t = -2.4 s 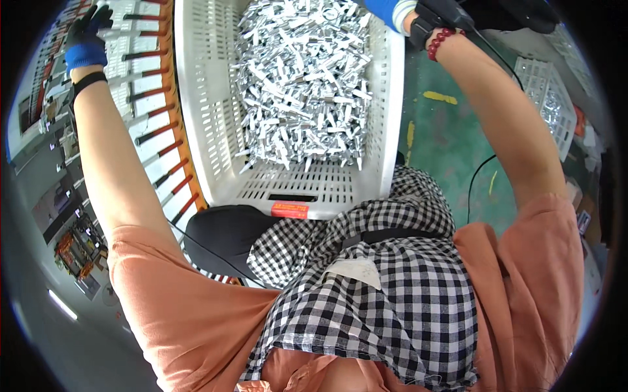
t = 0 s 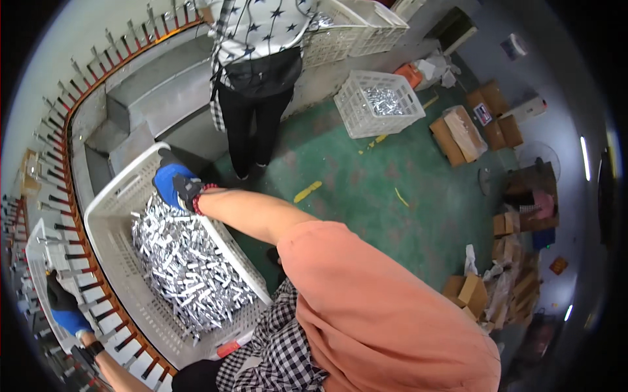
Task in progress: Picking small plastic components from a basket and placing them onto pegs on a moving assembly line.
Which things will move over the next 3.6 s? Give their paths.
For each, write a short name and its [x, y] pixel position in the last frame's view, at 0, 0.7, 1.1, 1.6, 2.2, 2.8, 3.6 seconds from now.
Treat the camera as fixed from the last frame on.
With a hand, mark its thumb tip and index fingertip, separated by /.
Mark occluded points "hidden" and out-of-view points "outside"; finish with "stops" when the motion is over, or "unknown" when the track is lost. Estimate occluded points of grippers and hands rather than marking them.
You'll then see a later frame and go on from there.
large white plastic basket of silver parts: [179, 257] [164, 283] [166, 277] [179, 273] [179, 288] [191, 298] [186, 293]
left hand: [48, 298]/[42, 286] [37, 310]/[35, 301] [86, 316]/[84, 297] [40, 287]/[43, 283] [130, 296]/[105, 296] [138, 297]/[117, 297] [138, 297]/[130, 300]
right hand: [150, 181]/[159, 184] [154, 191]/[155, 191] [145, 196]/[151, 193] [142, 195]/[144, 192] [133, 206]/[133, 201] [69, 348]/[79, 350] [58, 297]/[62, 306]

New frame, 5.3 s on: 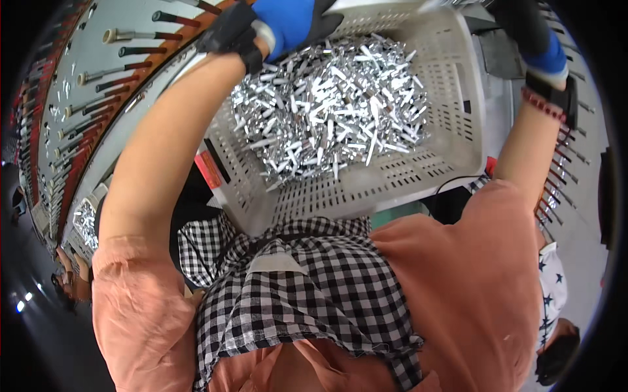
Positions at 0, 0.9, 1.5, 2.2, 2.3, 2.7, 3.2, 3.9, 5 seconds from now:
large white plastic basket of silver parts: [339, 113] [343, 127] [341, 97] [308, 102] [303, 96] [302, 97] [297, 101] [288, 105] [282, 116]
left hand: [357, 17]/outside [259, 48]/[258, 13] [229, 83]/[231, 88] [172, 118]/[168, 113] [173, 119]/[167, 114] [176, 116]/[170, 122] [173, 115]/[169, 121] [171, 125]/[166, 130] [172, 133]/[161, 137]
right hand: outside [477, 74]/[466, 65] [492, 88]/[482, 79] [420, 48]/[410, 52] [447, 31]/[430, 35] unknown

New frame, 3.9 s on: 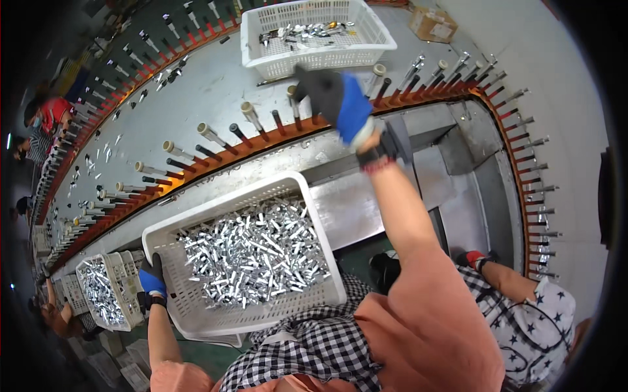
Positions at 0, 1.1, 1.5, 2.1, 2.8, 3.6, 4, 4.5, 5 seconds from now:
large white plastic basket of silver parts: [245, 255] [240, 263] [254, 265] [257, 261] [242, 264] [245, 252] [242, 262] [237, 256] [235, 253]
right hand: [297, 88]/[296, 101] [410, 41]/[389, 55] unknown

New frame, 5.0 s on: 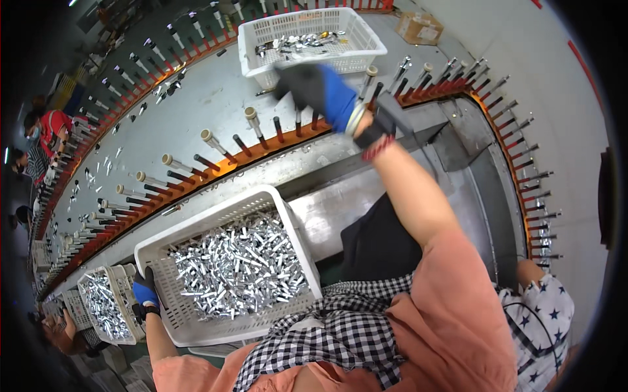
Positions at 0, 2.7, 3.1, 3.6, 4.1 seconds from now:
large white plastic basket of silver parts: [228, 267] [231, 264] [237, 262] [244, 277] [244, 268]
left hand: [147, 267]/[144, 269] [145, 265]/[142, 263] [146, 264]/[139, 262] [154, 245]/[149, 241] [149, 267]/[143, 265]
right hand: [274, 81]/[274, 93] [429, 58]/[413, 42] [243, 311]/[193, 257] unknown

